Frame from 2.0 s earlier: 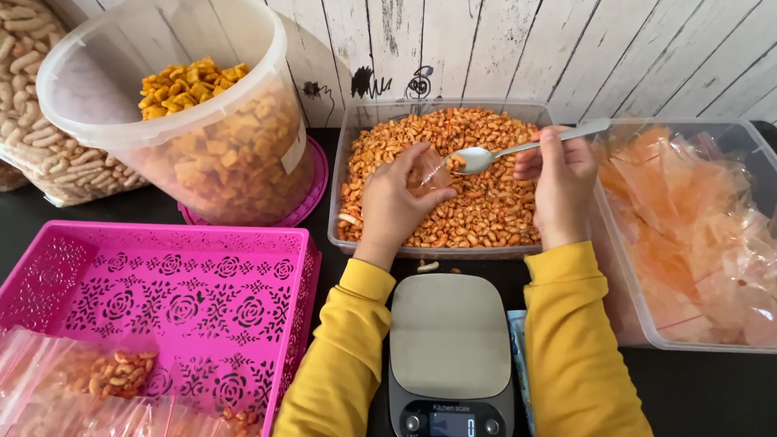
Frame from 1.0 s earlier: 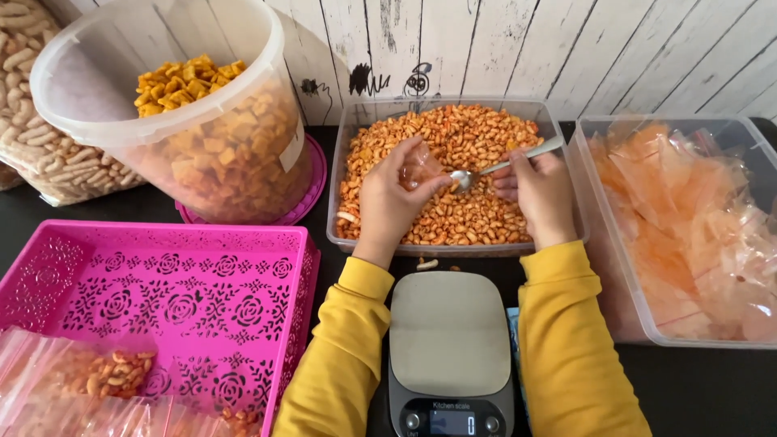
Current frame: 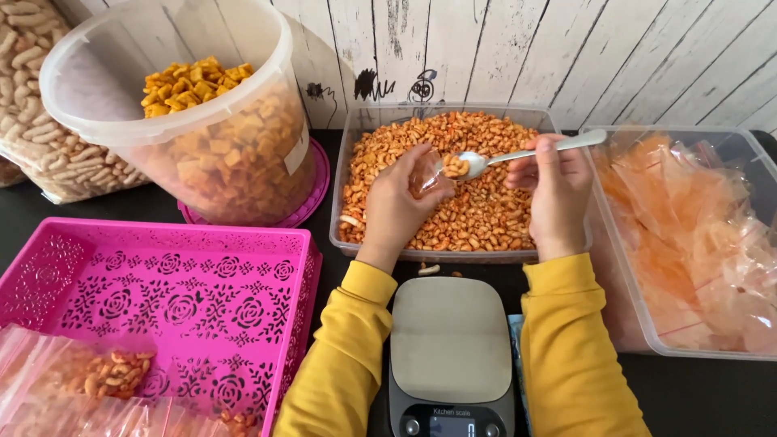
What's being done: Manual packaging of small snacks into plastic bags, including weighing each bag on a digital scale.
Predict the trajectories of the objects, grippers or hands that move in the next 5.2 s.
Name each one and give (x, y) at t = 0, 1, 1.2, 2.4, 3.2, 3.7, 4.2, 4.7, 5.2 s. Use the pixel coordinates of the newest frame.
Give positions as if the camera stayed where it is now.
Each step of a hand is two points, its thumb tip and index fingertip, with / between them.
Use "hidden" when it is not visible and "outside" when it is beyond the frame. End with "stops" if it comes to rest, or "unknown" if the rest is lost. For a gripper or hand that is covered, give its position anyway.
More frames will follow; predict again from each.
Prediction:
metal spoon: (516, 155) (497, 172) (503, 168) (486, 159) (503, 176) (506, 171) (471, 155) (496, 215) (486, 236)
small clear zip bag: (427, 175) (417, 171) (417, 170) (422, 179) (420, 171) (420, 172) (420, 177) (435, 195) (465, 310)
left hand: (451, 195)/(428, 144) (447, 178)/(412, 136) (447, 178)/(412, 137) (451, 188)/(426, 143) (448, 181)/(418, 139) (451, 180)/(418, 138) (452, 186)/(421, 139) (421, 164)/(440, 148) (477, 265)/(478, 255)
right hand: (548, 138)/(534, 144) (517, 159)/(506, 164) (528, 157)/(517, 160) (504, 150)/(491, 152) (521, 166)/(510, 169) (530, 162)/(520, 166) (480, 142)/(475, 145) (489, 225)/(491, 210) (485, 259)/(472, 271)

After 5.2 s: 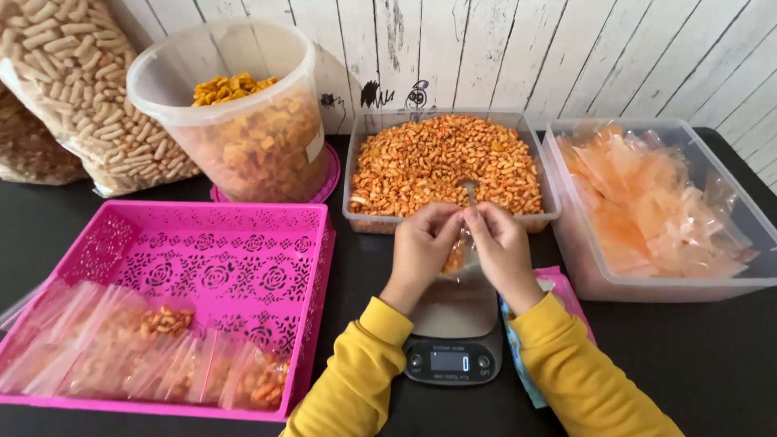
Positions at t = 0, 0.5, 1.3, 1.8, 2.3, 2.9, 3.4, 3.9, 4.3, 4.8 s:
metal spoon: (471, 194) (471, 194) (471, 194) (471, 194) (471, 194) (471, 194) (472, 200) (479, 151) (482, 151) (475, 154)
small clear zip bag: (456, 252) (445, 297) (445, 297) (449, 294) (454, 226) (439, 162) (414, 143) stops
left hand: (464, 215)/(465, 207) (427, 256)/(416, 239) (413, 252)/(405, 240) (436, 262)/(429, 262) (452, 229)/(442, 226) (451, 168)/(443, 155) (435, 156)/(410, 119) (432, 160)/(403, 118) (438, 162)/(407, 119) (438, 166)/(406, 120)
right hand: (470, 207)/(461, 220) (461, 255)/(469, 239) (515, 241)/(513, 236) (460, 274)/(463, 251) (483, 225)/(487, 205) (448, 161)/(450, 148) (483, 192)/(465, 195) (477, 140)/(479, 140) (496, 140)/(491, 145) (485, 143)/(480, 146)

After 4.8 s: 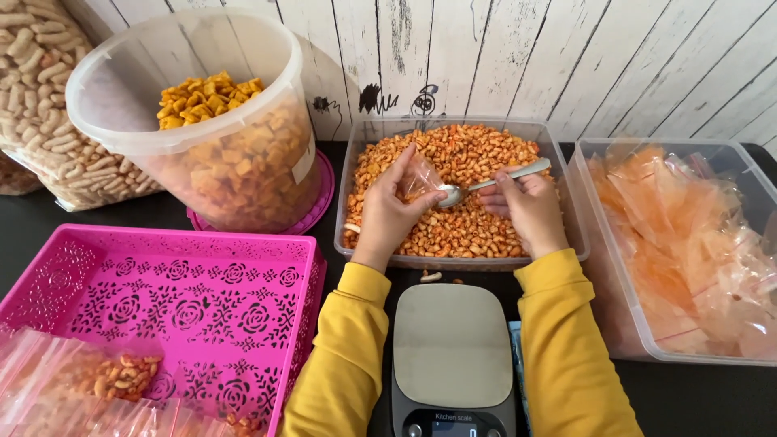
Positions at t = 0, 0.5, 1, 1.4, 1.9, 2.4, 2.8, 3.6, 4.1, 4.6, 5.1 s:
metal spoon: (490, 183) (490, 179) (507, 161) (480, 171) (495, 212) (486, 247) stops
small clear zip bag: (419, 180) (418, 177) (421, 181) (422, 189) (412, 187) (456, 266) (462, 364) (453, 376) (453, 376) (371, 428) (152, 362)
left hand: (447, 200)/(410, 145) (445, 196)/(406, 143) (450, 198)/(417, 147) (455, 203)/(426, 150) (402, 163)/(411, 135) (448, 223)/(477, 209) (469, 318)/(464, 310) (406, 313)/(401, 302) (437, 335)/(427, 332) outside (90, 392)/(86, 378)
right hand: (503, 172)/(497, 174) (503, 170)/(498, 171) (529, 149)/(522, 154) (490, 167)/(486, 164) (490, 215)/(493, 207) (483, 250)/(486, 224) (481, 323)/(482, 312) (511, 323)/(513, 306) (500, 333)/(499, 312) (373, 429)/(356, 392) (147, 368)/(133, 356)

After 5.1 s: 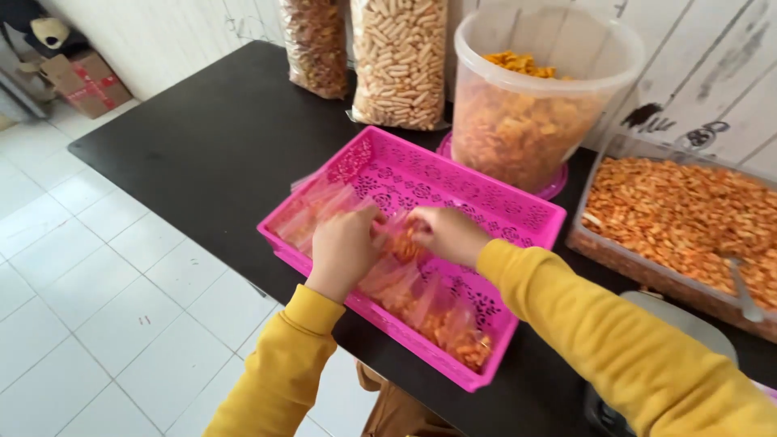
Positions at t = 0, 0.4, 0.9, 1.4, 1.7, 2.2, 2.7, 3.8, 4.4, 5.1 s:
metal spoon: (742, 288) (742, 288) (742, 288) (742, 288) (742, 288) (742, 288) (742, 288) (742, 288) (742, 288) (724, 283)
small clear zip bag: (403, 240) (380, 242) stops
small clear zip bag: hidden hidden hidden hidden hidden outside outside outside (742, 224) (686, 204)
left hand: (383, 235)/(379, 226) (371, 235)/(360, 219) (617, 272)/(607, 237) outside outside outside outside outside (720, 259)/(774, 184) (726, 221)/(686, 188)
right hand: (415, 240)/(407, 228) (399, 252)/(399, 245) (638, 271)/(633, 258) outside outside outside outside outside (749, 230)/(743, 213) (726, 289)/(713, 279)

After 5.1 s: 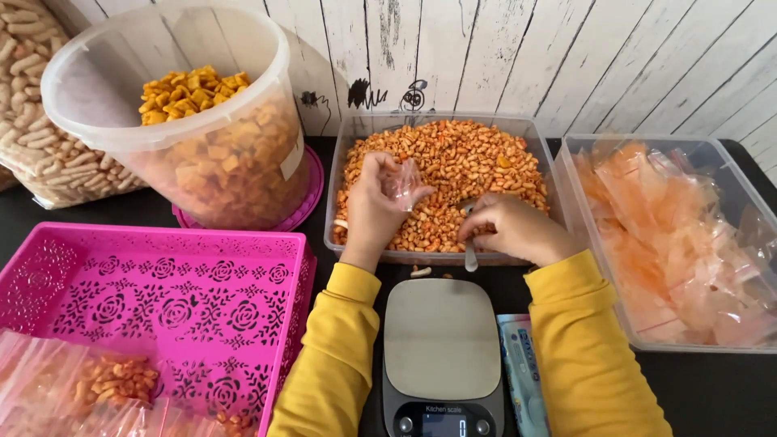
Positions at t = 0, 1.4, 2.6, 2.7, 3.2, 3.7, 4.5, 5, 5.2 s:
metal spoon: (469, 237) (499, 160) (491, 156) (490, 156) (492, 186) (510, 167) (498, 169) (461, 171) (507, 157)
small clear zip bag: (402, 186) (413, 189) (428, 195) (426, 194) (394, 175) (397, 174) (403, 179) (417, 192) (407, 181)
left hand: (437, 188)/(395, 169) (450, 212)/(414, 161) (454, 223)/(420, 144) (453, 216)/(421, 142) (413, 180)/(394, 150) (410, 178)/(393, 150) (426, 184)/(402, 151) (438, 201)/(416, 155) (432, 191)/(405, 150)
right hand: (472, 242)/(462, 236) (542, 140)/(530, 142) (528, 144)/(522, 140) (528, 146)/(521, 141) (524, 158)/(516, 163) (535, 148)/(527, 148) (536, 153)/(523, 159) (483, 158)/(471, 158) (541, 145)/(528, 148)

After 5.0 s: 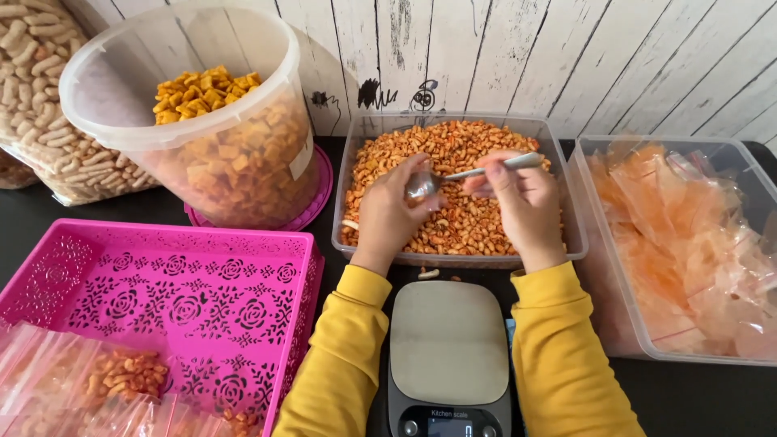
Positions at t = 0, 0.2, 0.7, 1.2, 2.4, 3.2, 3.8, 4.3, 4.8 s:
metal spoon: (470, 174) (517, 160) (491, 185) (517, 163) (488, 188) (469, 172) (514, 205) (489, 234) (489, 234)
small clear zip bag: (425, 194) (415, 183) (414, 182) (413, 183) (413, 182) (417, 189) (404, 185) (458, 285) (452, 373)
left hand: (446, 203)/(424, 157) (441, 193)/(413, 152) (442, 193)/(413, 153) (442, 192)/(414, 155) (442, 191)/(410, 150) (445, 200)/(420, 155) (409, 168)/(409, 148) (467, 248)/(462, 269) (439, 324)/(429, 323)
right hand: (492, 161)/(480, 160) (553, 147)/(539, 150) (522, 167)/(513, 174) (555, 145)/(541, 152) (511, 174)/(502, 177) (487, 153)/(478, 159) (511, 216)/(511, 202) (484, 277)/(487, 246) (470, 321)/(468, 313)

